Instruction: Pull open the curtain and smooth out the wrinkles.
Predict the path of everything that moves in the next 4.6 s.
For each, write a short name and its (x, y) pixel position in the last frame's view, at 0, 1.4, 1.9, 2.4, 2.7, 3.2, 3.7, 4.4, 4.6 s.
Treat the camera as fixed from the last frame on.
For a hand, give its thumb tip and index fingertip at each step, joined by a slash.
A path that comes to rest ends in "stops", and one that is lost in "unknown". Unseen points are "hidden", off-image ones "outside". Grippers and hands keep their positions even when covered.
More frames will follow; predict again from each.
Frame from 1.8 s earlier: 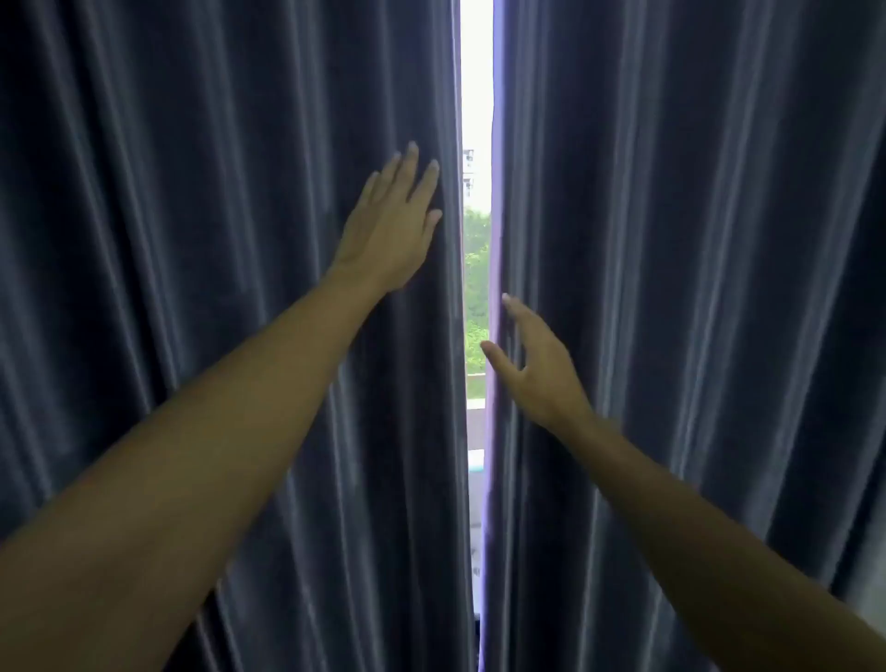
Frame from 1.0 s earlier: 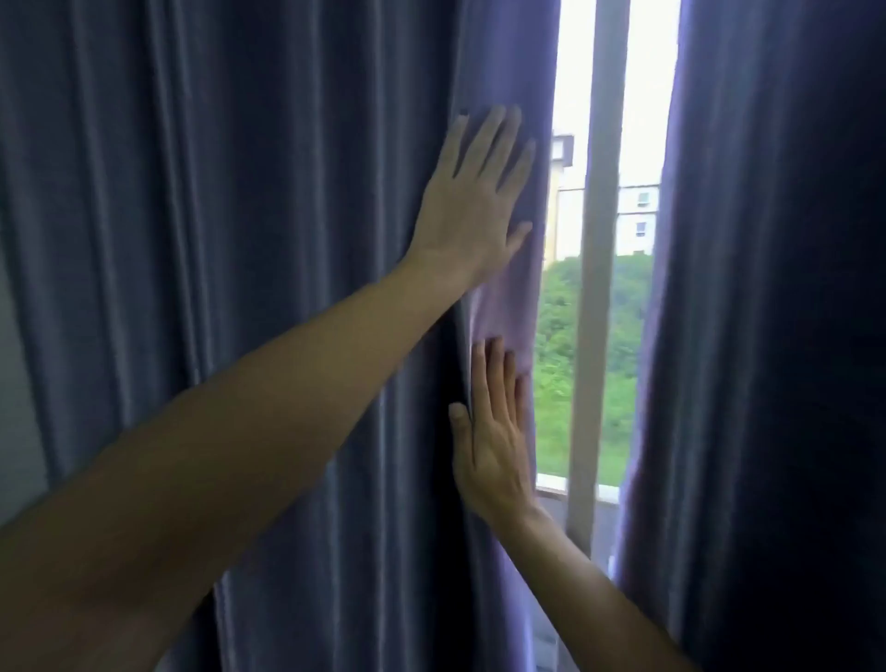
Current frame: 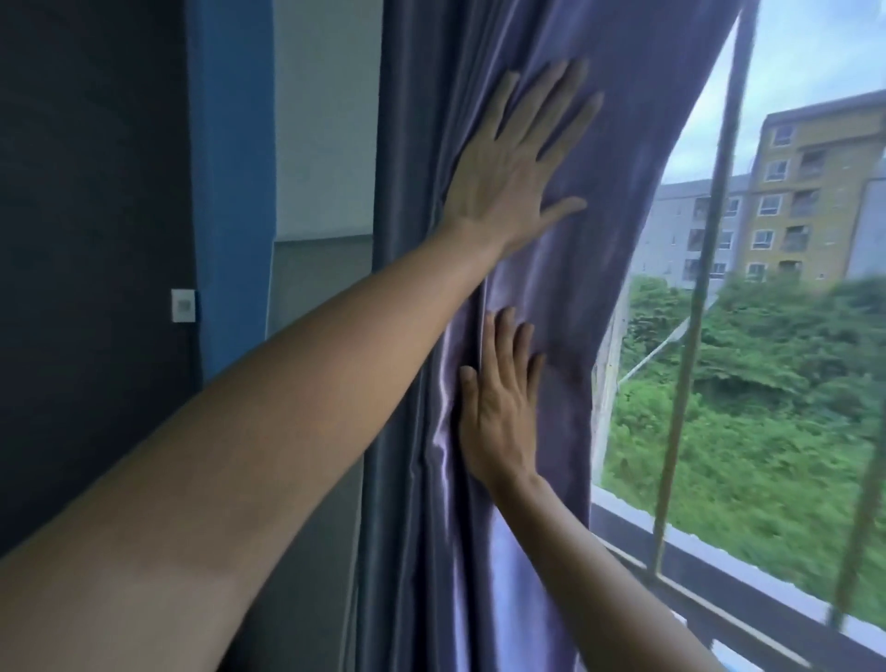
purple satin curtain panel: (491, 326) (417, 325) (473, 406) hidden hidden hidden hidden hidden hidden
left hand: (586, 197)/(591, 91) (431, 218)/(426, 166) unknown
right hand: (473, 364)/(499, 315) (376, 383)/(393, 341) unknown

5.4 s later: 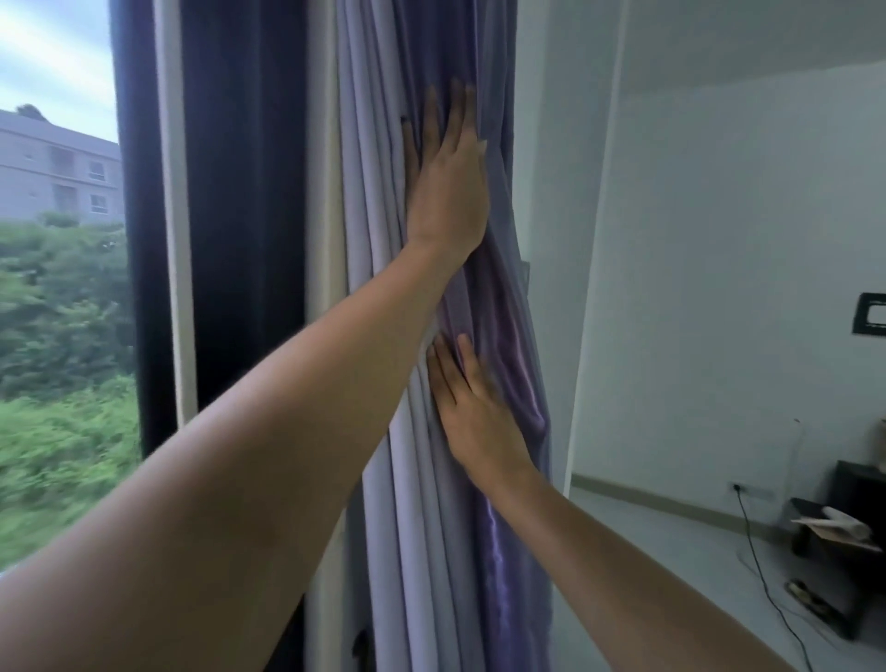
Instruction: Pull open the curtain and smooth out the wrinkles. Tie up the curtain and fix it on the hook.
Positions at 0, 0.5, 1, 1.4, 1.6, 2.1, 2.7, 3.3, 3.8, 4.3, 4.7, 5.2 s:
purple satin curtain panel: (450, 326) (409, 347) (382, 464) outside outside outside (402, 593) (371, 614) (369, 610) (366, 589) (355, 656) (354, 604)
left hand: (468, 148)/(459, 86) (429, 131)/(410, 68) (416, 237)/(369, 160) (110, 404)/(54, 210) unknown
right hand: (457, 399)/(440, 348) (422, 442)/(400, 387) (302, 591)/(276, 485) outside outside outside/(481, 620) (393, 656)/(385, 541) outside outside outside (333, 487)/(394, 381) outside

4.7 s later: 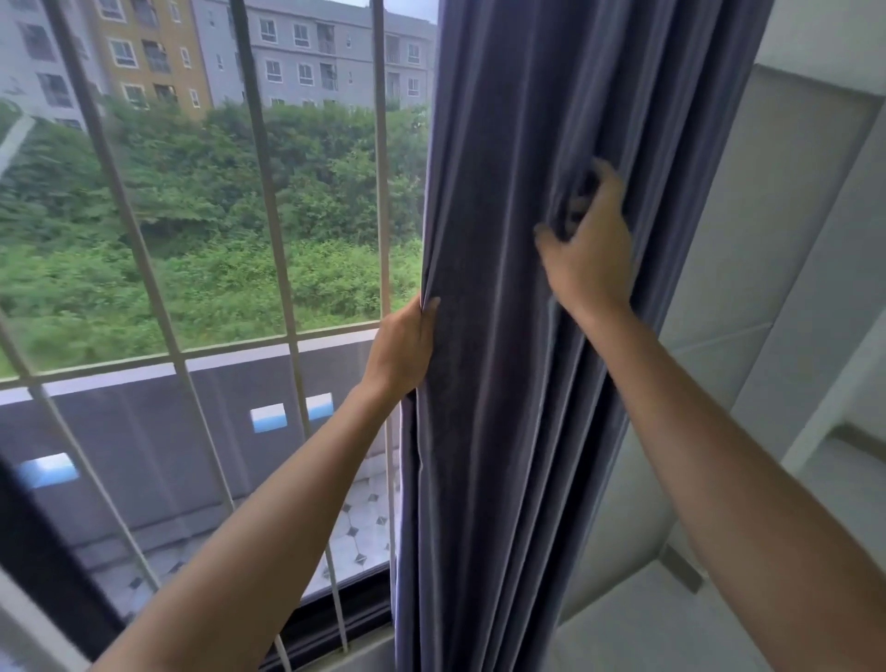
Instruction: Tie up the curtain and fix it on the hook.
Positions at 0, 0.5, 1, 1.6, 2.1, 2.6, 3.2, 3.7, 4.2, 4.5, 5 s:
purple satin curtain panel: (533, 319) (540, 320) (550, 335) (555, 341) (548, 337) (544, 337) (551, 343) (551, 331) (552, 337) (551, 339) (544, 341)
left hand: (432, 298)/(436, 320) (442, 298)/(448, 320) (481, 308)/(473, 282) (482, 312)/(483, 287) (471, 317)/(472, 313) (471, 313)/(474, 302) (521, 325)/(491, 289) (480, 327)/(486, 295) (482, 327)/(485, 299) (488, 324)/(488, 294) (514, 326)/(486, 291)
right hand: (538, 220)/(593, 163) (498, 382)/(507, 363) (480, 459)/(470, 451) (480, 494)/(472, 489) (586, 226)/(635, 167) (505, 438)/(509, 398) (478, 465)/(468, 453) (511, 394)/(494, 378) (586, 312)/(625, 267) (523, 434)/(531, 394) (491, 470)/(488, 416)

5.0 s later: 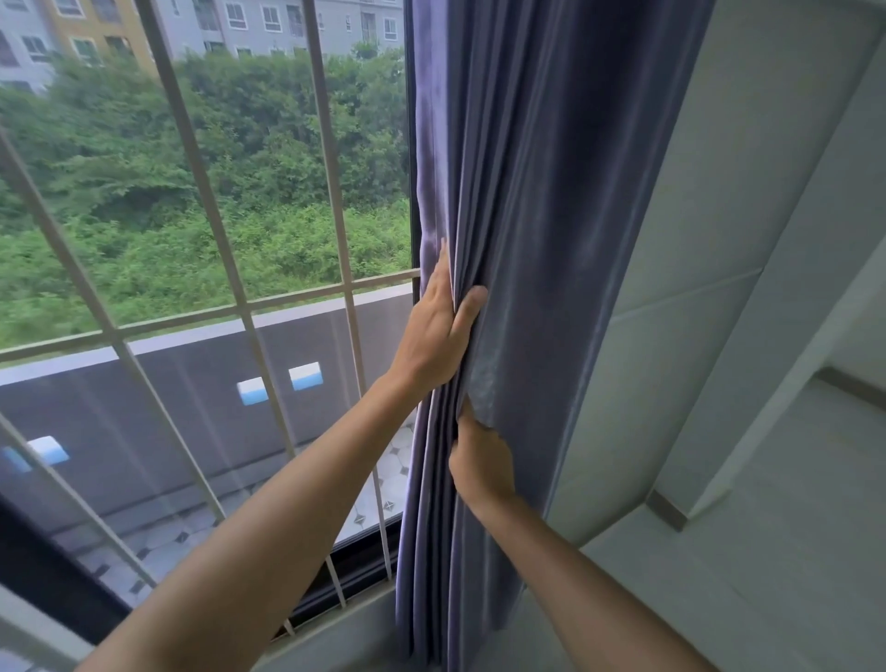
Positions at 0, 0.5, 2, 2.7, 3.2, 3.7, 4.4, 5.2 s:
purple satin curtain panel: (519, 298) (513, 289) (482, 260) (505, 264) (508, 272) (521, 284) (520, 299) (528, 306)
left hand: (482, 282)/(454, 246) (443, 308)/(453, 267) (486, 289)/(470, 259) (478, 328)/(500, 292) (495, 330)/(508, 292) (509, 356)/(508, 310) (544, 340)/(523, 325) (550, 397)/(524, 368)
right hand: (469, 434)/(465, 380) (460, 417)/(461, 366) (478, 446)/(464, 429) (433, 421)/(503, 377) (488, 438)/(503, 394) (509, 450)/(513, 421) (512, 430)/(519, 388) (529, 448)/(525, 447)

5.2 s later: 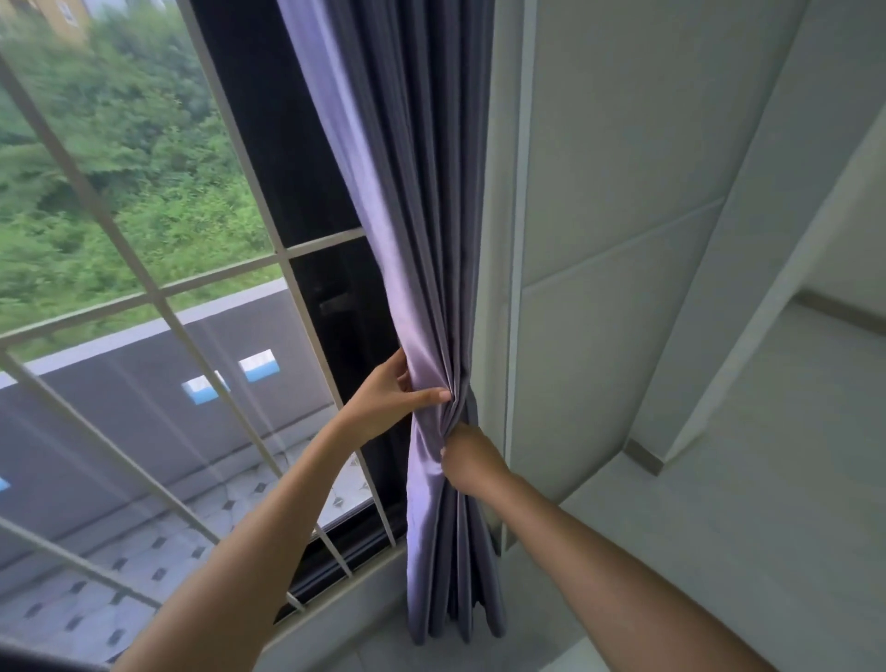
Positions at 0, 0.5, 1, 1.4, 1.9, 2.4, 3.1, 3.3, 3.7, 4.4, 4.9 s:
purple satin curtain panel: (429, 284) (428, 279) (424, 270) (419, 274) (406, 278) (404, 279) (403, 280) (409, 279) (404, 281) (394, 282) (398, 288)
purple fabric tieback strap: (471, 412) (471, 412) (471, 412) (471, 412) (471, 412) (471, 412) (471, 412) (471, 412) (471, 412) (471, 412) (473, 446)
left hand: (452, 398)/(431, 361) (442, 361)/(434, 355) (438, 357)/(429, 354) (434, 366)/(420, 362) (431, 392)/(424, 367) (438, 364)/(428, 345) (434, 372)/(422, 348) (443, 365)/(427, 347) (445, 365)/(415, 362) (420, 356)/(406, 359) (423, 351)/(410, 355)
right hand: (447, 450)/(447, 448) (448, 425)/(460, 407) (441, 417)/(457, 363) (425, 411)/(443, 371) (417, 399)/(443, 370) (423, 389)/(444, 358) (419, 396)/(427, 382) (424, 393)/(433, 376) (414, 406)/(426, 388) (407, 402)/(423, 381) (454, 412)/(476, 394)

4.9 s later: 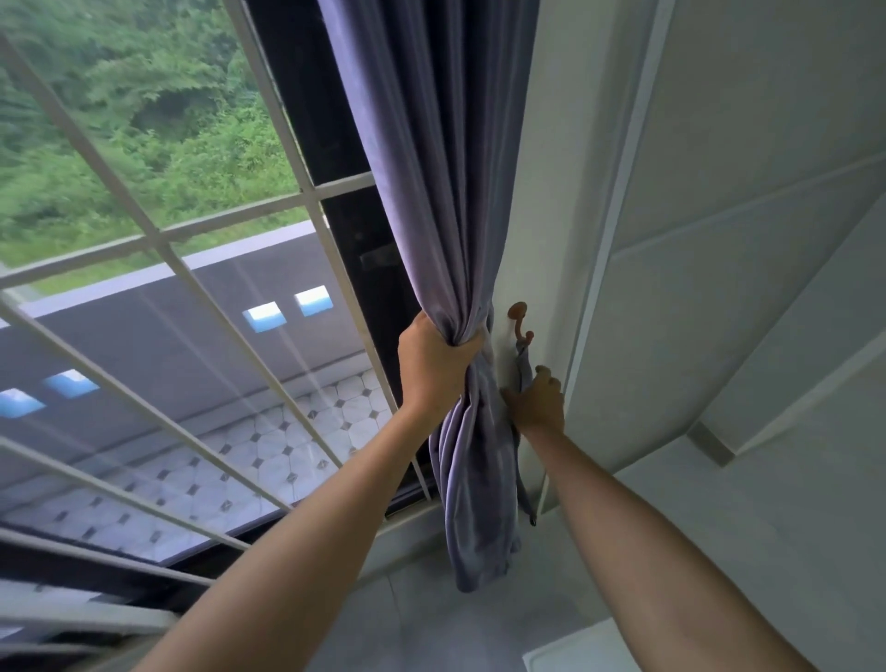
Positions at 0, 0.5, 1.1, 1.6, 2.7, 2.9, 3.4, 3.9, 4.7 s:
purple satin curtain panel: (454, 242) (459, 246) (484, 222) (474, 223) (482, 220) (484, 222) (489, 228) (512, 237) (511, 244)
purple fabric tieback strap: (522, 423) (526, 405) (488, 533) (409, 472) (463, 391) (470, 388) (434, 441) (451, 416) (433, 381)
left hand: (477, 324)/(460, 327) (482, 326)/(464, 322) (490, 349)/(477, 348) (475, 355)/(449, 371) (476, 350)/(453, 363) (481, 349)/(465, 361) (472, 377)/(462, 337) (480, 460)/(493, 425) (486, 398)/(485, 354)
right hand: (505, 388)/(533, 370) (526, 381)/(532, 387) (485, 439)/(491, 448) (454, 429)/(440, 410) (466, 378)/(475, 380) (475, 378)/(473, 387) (479, 376)/(484, 384) (495, 390)/(503, 395) (512, 394)/(517, 405)

